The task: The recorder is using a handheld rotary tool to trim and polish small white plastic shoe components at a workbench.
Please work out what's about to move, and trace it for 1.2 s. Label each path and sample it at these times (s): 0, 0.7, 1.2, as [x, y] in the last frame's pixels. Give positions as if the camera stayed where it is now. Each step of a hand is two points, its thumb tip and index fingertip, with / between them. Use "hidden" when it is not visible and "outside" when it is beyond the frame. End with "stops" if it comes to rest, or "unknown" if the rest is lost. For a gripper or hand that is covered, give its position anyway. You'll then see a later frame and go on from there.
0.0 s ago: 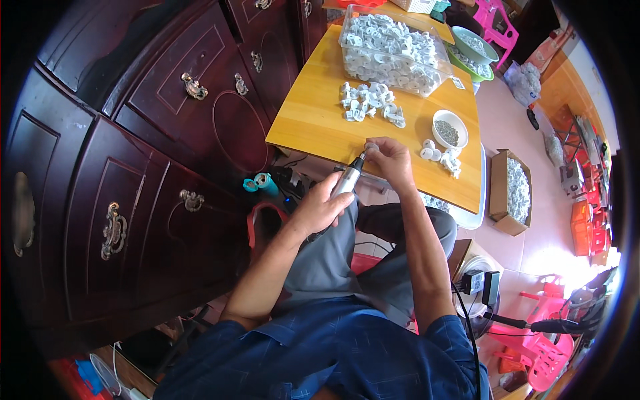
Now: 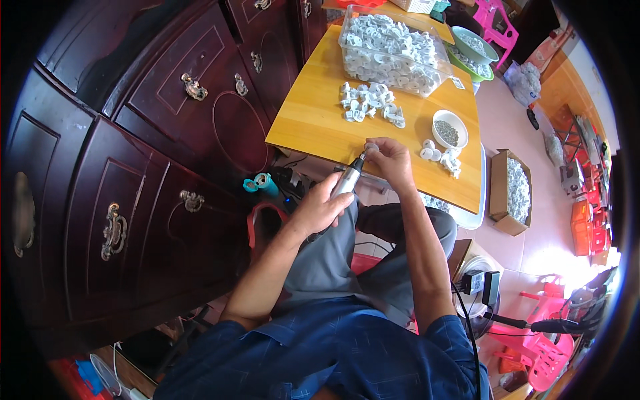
small round white plastic part: [371, 149] [419, 152] [416, 152]
right hand: [367, 150]/[367, 143] [429, 152]/[428, 143] [439, 130]/[439, 128]

